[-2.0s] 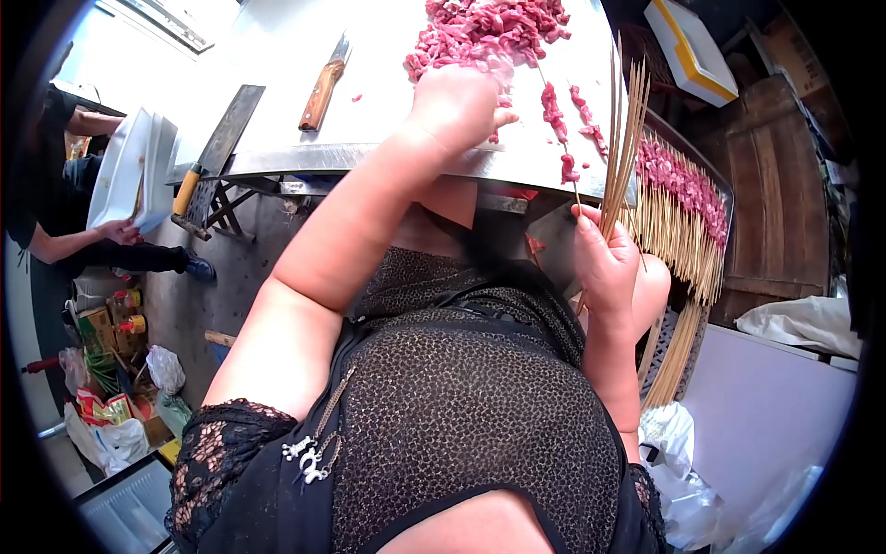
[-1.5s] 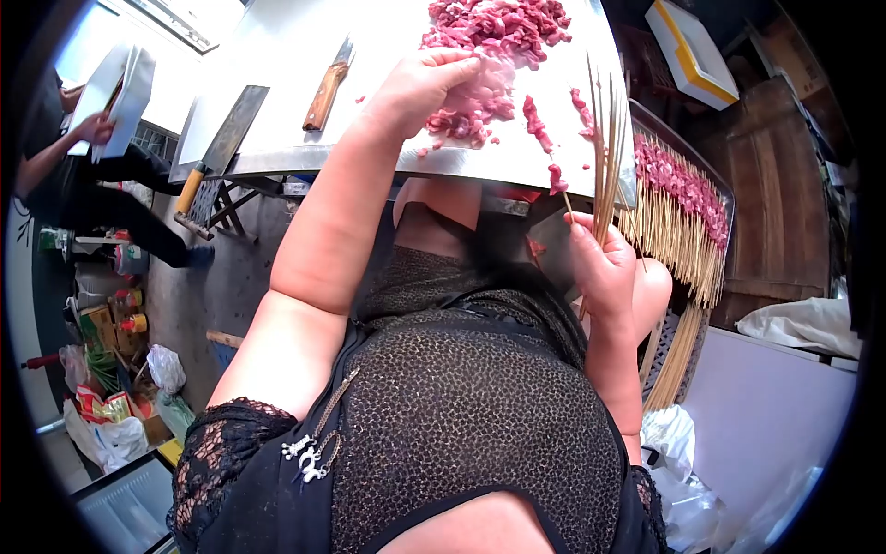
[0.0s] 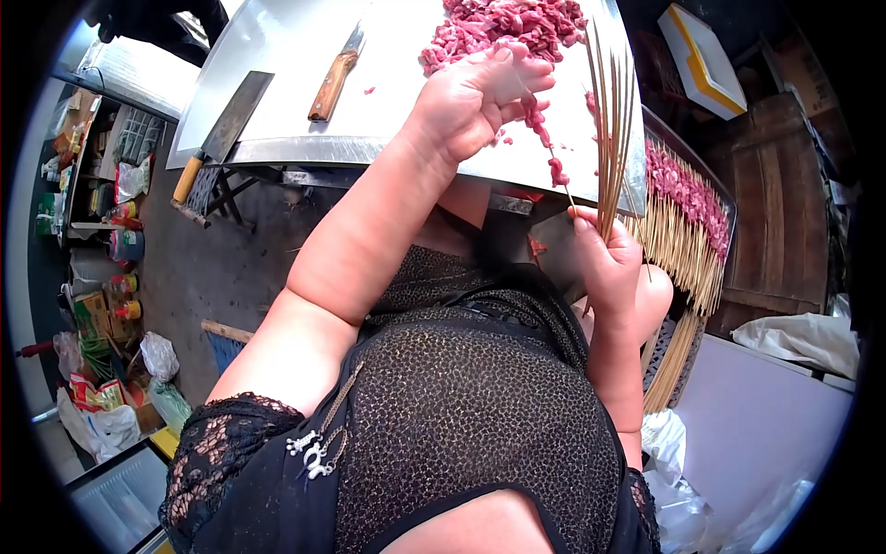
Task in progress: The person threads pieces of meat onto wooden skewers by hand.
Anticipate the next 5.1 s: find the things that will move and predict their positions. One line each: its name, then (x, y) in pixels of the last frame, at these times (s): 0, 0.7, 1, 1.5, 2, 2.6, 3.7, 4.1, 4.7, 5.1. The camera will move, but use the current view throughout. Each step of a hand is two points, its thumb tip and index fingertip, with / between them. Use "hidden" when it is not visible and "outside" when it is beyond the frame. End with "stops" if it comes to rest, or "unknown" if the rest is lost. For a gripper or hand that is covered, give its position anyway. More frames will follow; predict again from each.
bundle of bare wooden skewers: (611, 152) (589, 150) (610, 148) (684, 115) (689, 126) (588, 161) (605, 155) (601, 158) (612, 169) (627, 144)
wooden meat skewer: (544, 136) (531, 132) (551, 123) (629, 90) (615, 121) hidden hidden hidden hidden hidden
wooden meat skewer: hidden hidden hidden hidden hidden (528, 136) (536, 135) (537, 138) (552, 139) (565, 131)
left hand: (502, 54)/(526, 52) (513, 61)/(534, 73) (515, 56)/(561, 75) (502, 21)/(527, 35) (491, 66)/(485, 68) (468, 44)/(494, 49) (500, 63)/(523, 65) (491, 60)/(512, 61) (546, 113)/(561, 116) (470, 91)/(468, 81)
right hand: (580, 223)/(575, 211) (559, 198)/(548, 191) (570, 199)/(560, 192) (642, 181)/(638, 171) (666, 189)/(646, 189) (559, 220)/(556, 204) (569, 206)/(563, 190) (572, 215)/(568, 198) (572, 221)/(567, 204) (585, 205)/(579, 188)

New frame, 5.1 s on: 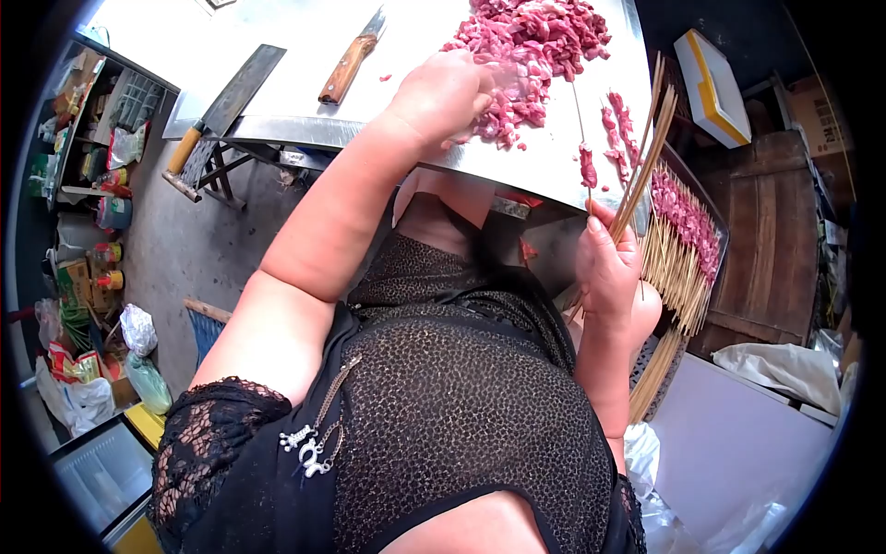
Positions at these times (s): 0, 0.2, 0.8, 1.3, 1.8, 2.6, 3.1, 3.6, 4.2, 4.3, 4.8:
bundle of bare wooden skewers: (642, 166) (630, 178) (594, 171) (602, 170) (602, 172) (581, 144) (617, 130) (614, 144) (653, 139) (659, 140) (638, 152)
wooden meat skewer: (583, 145) (572, 139) (534, 141) (541, 145) (538, 139) (532, 121) (558, 97) (554, 95) (591, 99) (600, 101) (583, 110)
left hand: (493, 92)/(492, 82) (491, 82)/(486, 76) (506, 51)/(518, 61) (512, 58)/(529, 69) (520, 65)/(539, 71) (509, 47)/(529, 52) (519, 53)/(573, 69) (530, 80)/(554, 90) (516, 65)/(522, 60) (510, 75)/(512, 66) (485, 80)/(479, 66)
right hand: (595, 220)/(589, 203) (588, 222)/(582, 206) (557, 222)/(551, 205) (572, 223)/(566, 207) (557, 223)/(552, 205) (548, 203)/(544, 186) (574, 174)/(559, 159) (565, 184)/(564, 166) (592, 186)/(590, 167) (601, 187)/(600, 169) (590, 197)/(587, 180)

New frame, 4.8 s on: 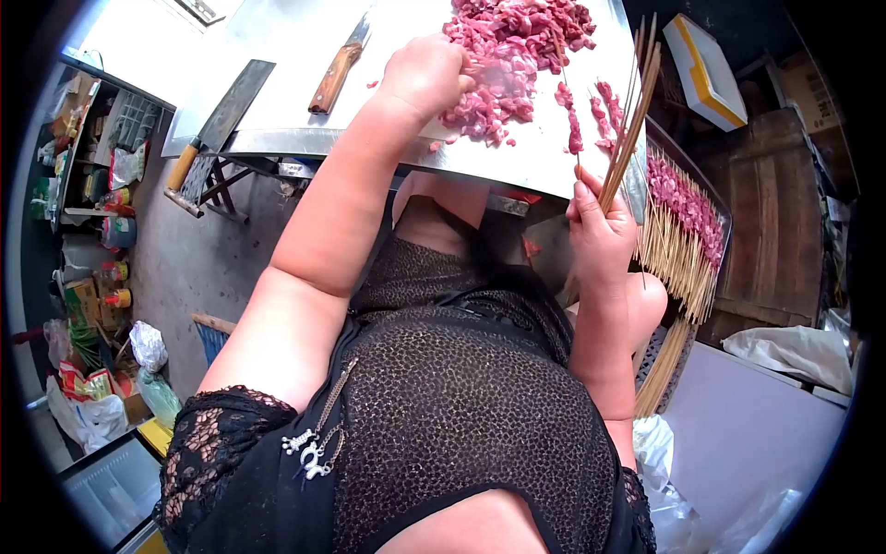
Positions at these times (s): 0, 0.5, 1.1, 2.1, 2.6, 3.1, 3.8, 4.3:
bundle of bare wooden skewers: (627, 138) (569, 136) (568, 138) (578, 137) (584, 137) (598, 123) (591, 157) (664, 128)
wooden meat skewer: (568, 100) (506, 118) (511, 123) (519, 122) (527, 119) (533, 106) (537, 128) (604, 120)
left hand: (469, 79)/(462, 65) (451, 27)/(469, 32) (472, 43)/(480, 36) (489, 51)/(500, 51) (491, 46)/(512, 53) (512, 62)/(531, 68) (545, 83)/(554, 75) (456, 34)/(456, 29)
right hand: (581, 187)/(578, 170) (545, 196)/(539, 180) (542, 198)/(538, 184) (546, 197)/(540, 184) (557, 195)/(550, 182) (559, 184)/(548, 171) (549, 216)/(541, 199) (662, 192)/(662, 179)

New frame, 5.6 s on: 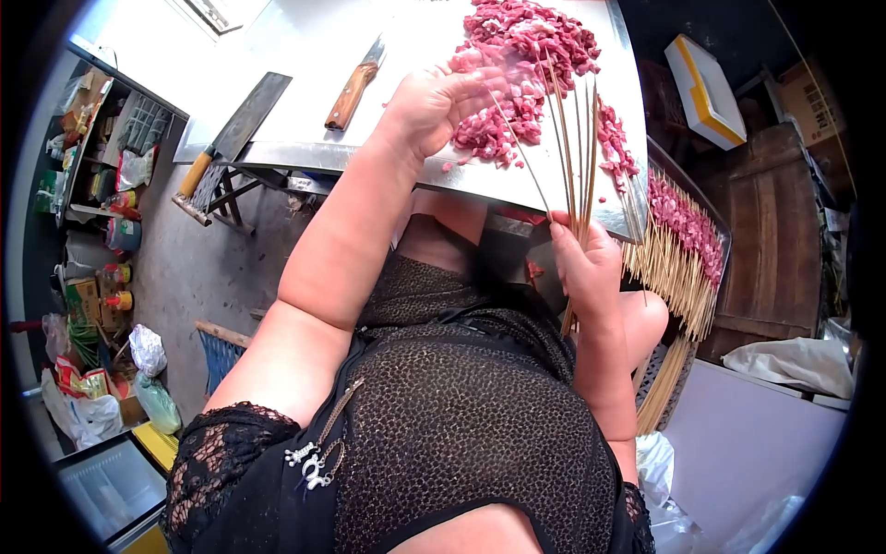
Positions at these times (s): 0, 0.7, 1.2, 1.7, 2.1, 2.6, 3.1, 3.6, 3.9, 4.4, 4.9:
bundle of bare wooden skewers: (580, 166) (582, 165) (592, 168) (591, 175) (585, 178) (579, 176) (590, 162) (609, 153) (654, 161) (634, 168) (636, 168)
wooden meat skewer: (521, 150) (525, 152) (536, 155) (533, 163) (528, 164) (523, 165) (531, 152) (555, 133) (604, 136) (587, 147) (586, 147)
left hand: (479, 68)/(488, 62) (493, 78)/(498, 68) (490, 72)/(513, 76) (496, 90)/(521, 95) (496, 93)/(521, 97) (493, 99)/(513, 108) (513, 114)/(531, 123) (564, 168)/(582, 177) (544, 82)/(556, 79) (504, 73)/(505, 70) (515, 83)/(515, 71)
right hand: (557, 227)/(552, 217) (555, 224)/(553, 214) (569, 224)/(565, 216) (569, 232)/(566, 223) (552, 231)/(546, 221) (545, 231)/(537, 221) (551, 220)/(546, 208) (577, 198)/(574, 184) (610, 206)/(606, 192) (597, 211)/(593, 200) (595, 215)/(591, 204)

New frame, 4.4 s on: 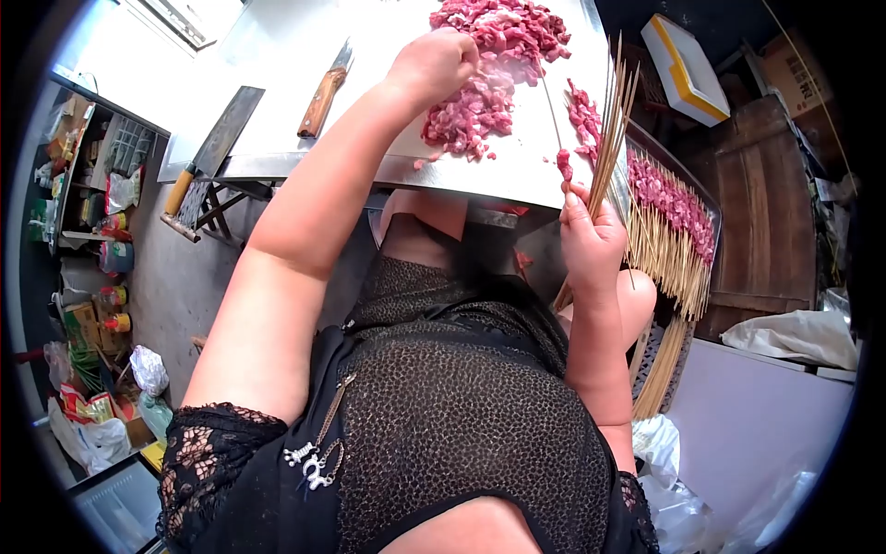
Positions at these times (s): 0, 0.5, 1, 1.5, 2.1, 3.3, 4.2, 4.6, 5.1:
bundle of bare wooden skewers: (608, 150) (609, 149) (562, 138) (562, 144) (561, 152) (575, 159) (568, 160) (616, 151) (565, 158)
wooden meat skewer: (556, 132) (556, 132) (511, 131) (506, 135) (500, 140) (515, 149) (509, 156) (556, 137) (503, 145)
left hand: (468, 66)/(470, 63) (481, 74)/(481, 63) (452, 48)/(453, 49) (446, 49)/(463, 52) (447, 60)/(468, 65) (469, 82)/(493, 88) (498, 139)/(514, 151) (488, 113)/(491, 106) (448, 74)/(465, 81)
right hand: (572, 196)/(568, 185) (570, 200)/(566, 189) (539, 197)/(533, 189) unknown

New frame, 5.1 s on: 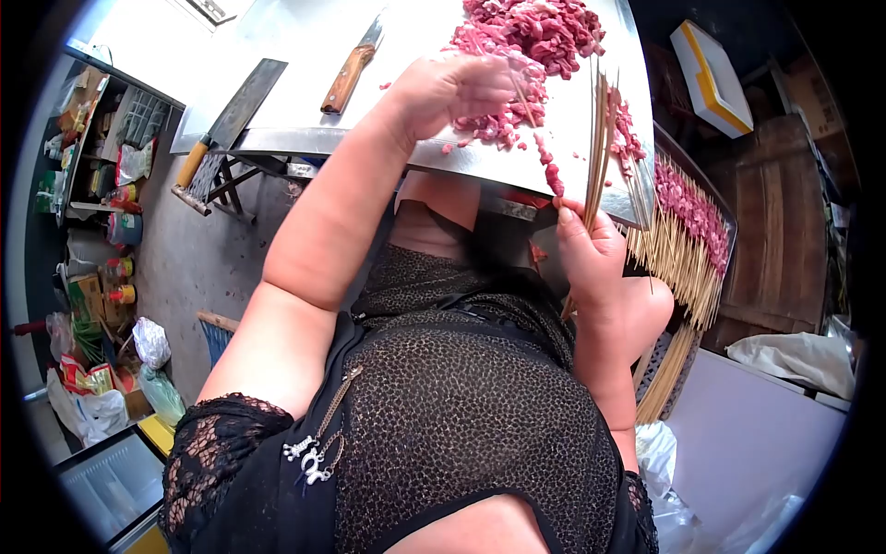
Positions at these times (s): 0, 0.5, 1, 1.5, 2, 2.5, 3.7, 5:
bundle of bare wooden skewers: (599, 155) (597, 156) (595, 158) (588, 155) (592, 153) (598, 152) (594, 150) (633, 153)
wooden meat skewer: (537, 136) (535, 137) (537, 139) (528, 142) (533, 141) (532, 140) (531, 135) (577, 116)
left hand: (487, 58)/(503, 67) (489, 62)/(520, 64) (501, 73)/(529, 78) (474, 54)/(501, 53) (486, 61)/(512, 66) (483, 54)/(508, 53) (500, 73)/(533, 75) (488, 51)/(489, 41)
right hand: (566, 211)/(559, 201) (565, 215)/(558, 205) (560, 214)/(556, 204) (559, 214)/(556, 204) (563, 211)/(562, 201) (561, 211)/(556, 199) (556, 202)/(550, 191) (581, 211)/(577, 193)

